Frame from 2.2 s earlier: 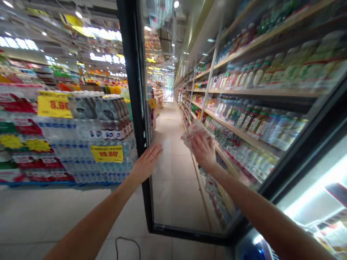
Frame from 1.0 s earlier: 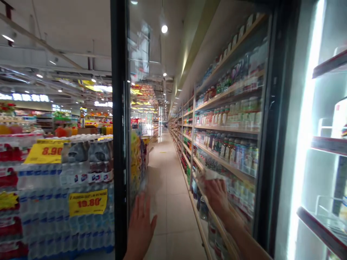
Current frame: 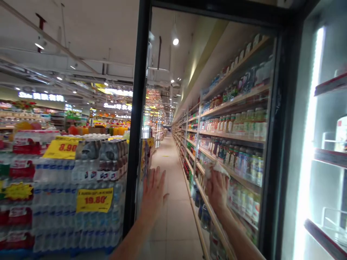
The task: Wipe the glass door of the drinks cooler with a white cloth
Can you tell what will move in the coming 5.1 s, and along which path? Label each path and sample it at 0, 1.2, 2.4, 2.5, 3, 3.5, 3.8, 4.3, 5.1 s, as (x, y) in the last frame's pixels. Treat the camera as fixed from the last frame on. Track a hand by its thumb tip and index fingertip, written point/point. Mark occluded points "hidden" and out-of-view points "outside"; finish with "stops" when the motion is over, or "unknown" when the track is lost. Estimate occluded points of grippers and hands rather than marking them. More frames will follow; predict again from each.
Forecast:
white cloth: (217, 175) (201, 181) (180, 188) (181, 195) (171, 181) (168, 163) (179, 181) (186, 163) (173, 143)
left hand: (163, 190)/(165, 173) (165, 188)/(164, 172) (180, 183)/(187, 172) (182, 198)/(190, 187) (174, 188)/(179, 179) (172, 184)/(180, 174) (180, 179)/(189, 171) (186, 167)/(195, 158) (177, 150)/(184, 137)
right hand: (209, 181)/(209, 170) (204, 182)/(198, 172) (214, 162)/(218, 149) (215, 162)/(218, 149) (214, 161)/(216, 148) (213, 161)/(216, 149) (213, 161)/(215, 149) (217, 149)/(221, 136) (218, 150)/(220, 138)

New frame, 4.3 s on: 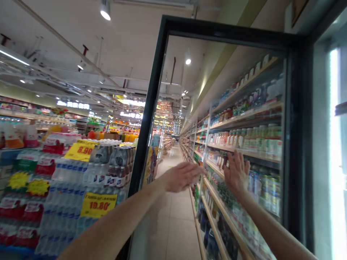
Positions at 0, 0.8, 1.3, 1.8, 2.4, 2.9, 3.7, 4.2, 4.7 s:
white cloth: (191, 177) (180, 155) (167, 132) (179, 154) (201, 161) (174, 141) (174, 172) (170, 147) (193, 167)
left hand: (191, 182)/(201, 173) (183, 163)/(190, 150) (177, 147)/(176, 133) (185, 166)/(188, 152) (203, 165)/(211, 154) (181, 152)/(185, 139) (176, 182)/(184, 171) (177, 160)/(180, 146) (196, 176)/(204, 164)

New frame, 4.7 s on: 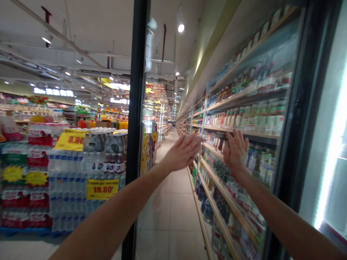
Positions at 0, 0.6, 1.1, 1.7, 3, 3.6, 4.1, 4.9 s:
white cloth: (190, 148) (193, 151) (187, 136) (225, 137) (212, 165) (242, 166) (227, 165) (236, 174)
left hand: (194, 157)/(202, 144) (194, 162)/(202, 150) (186, 142)/(184, 127) (174, 147)/(171, 129) (169, 155)/(169, 140) stops
right hand: (226, 145)/(227, 133) (225, 145)/(227, 133) (213, 147)/(215, 132) (222, 138)/(228, 125) (208, 171)/(206, 159) (232, 168)/(243, 156) (219, 169)/(226, 157) (227, 179)/(236, 167)

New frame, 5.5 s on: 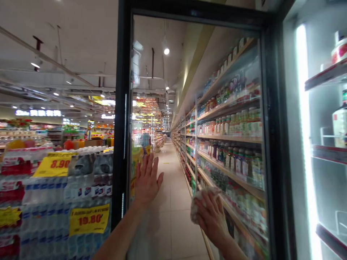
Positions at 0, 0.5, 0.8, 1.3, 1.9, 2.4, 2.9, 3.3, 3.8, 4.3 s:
white cloth: (204, 203) (220, 161) (195, 150) (192, 140) (245, 129) (249, 136) (252, 161) (217, 179) (204, 193) (194, 171)
left hand: (160, 171)/(157, 158) (165, 171)/(159, 157) (164, 170)/(158, 156) (164, 170)/(159, 156) (163, 172)/(158, 157) (164, 173)/(158, 157) (168, 180)/(161, 163) (167, 195)/(165, 176) (160, 210)/(162, 189) (161, 210)/(163, 189)
right hand: (205, 209)/(198, 198) (213, 167)/(210, 154) (192, 155)/(189, 144) (190, 147)/(186, 136) (233, 131)/(239, 122) (240, 139)/(243, 128) (244, 166)/(248, 154) (210, 188)/(205, 176) (204, 201)/(196, 191) (191, 182)/(186, 171)

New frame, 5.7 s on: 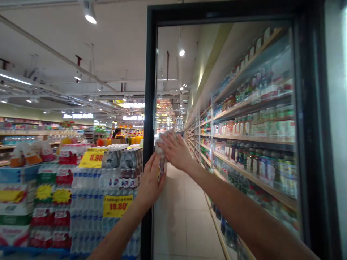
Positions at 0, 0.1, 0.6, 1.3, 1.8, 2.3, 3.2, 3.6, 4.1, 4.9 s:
white cloth: (166, 142) (174, 124) (235, 131) (251, 153) (256, 168) (241, 183) (239, 198) (236, 190) (236, 162) (219, 140)
left hand: (162, 171)/(161, 154) (162, 166)/(161, 150) (181, 170)/(178, 151) (191, 169)/(183, 147) (207, 196)/(204, 170) (205, 193)/(202, 168) (203, 204)/(204, 178) (203, 203)/(203, 178) (205, 207)/(204, 178) (205, 206)/(203, 178)
right hand: (165, 155)/(159, 146) (169, 134)/(165, 124) (225, 137)/(228, 125) (237, 159)/(243, 145) (243, 173)/(252, 159) (233, 188)/(236, 174) (237, 203)/(236, 189) (236, 195)/(233, 182) (233, 168)/(227, 156) (217, 145)/(211, 135)

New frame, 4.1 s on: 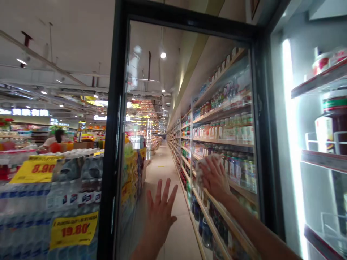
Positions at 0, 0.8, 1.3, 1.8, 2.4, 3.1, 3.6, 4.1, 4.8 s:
white cloth: (209, 167) (193, 145) (202, 131) (179, 131) (191, 131) (242, 127) (213, 125) (178, 139) (165, 139)
left hand: (178, 217)/(177, 185) (179, 216)/(177, 185) (163, 185)/(161, 160) (159, 177)/(154, 153) (167, 164)/(163, 138) (167, 157)/(160, 131) (167, 156)/(160, 132) (194, 150)/(197, 136) (181, 153)/(186, 138)
right hand: (206, 172)/(201, 161) (191, 150)/(186, 140) (192, 140)/(191, 129) (176, 139)/(172, 128) (190, 136)/(188, 124) (234, 125)/(239, 118) (209, 128)/(210, 118) (207, 137)/(207, 121) (209, 142)/(208, 128)

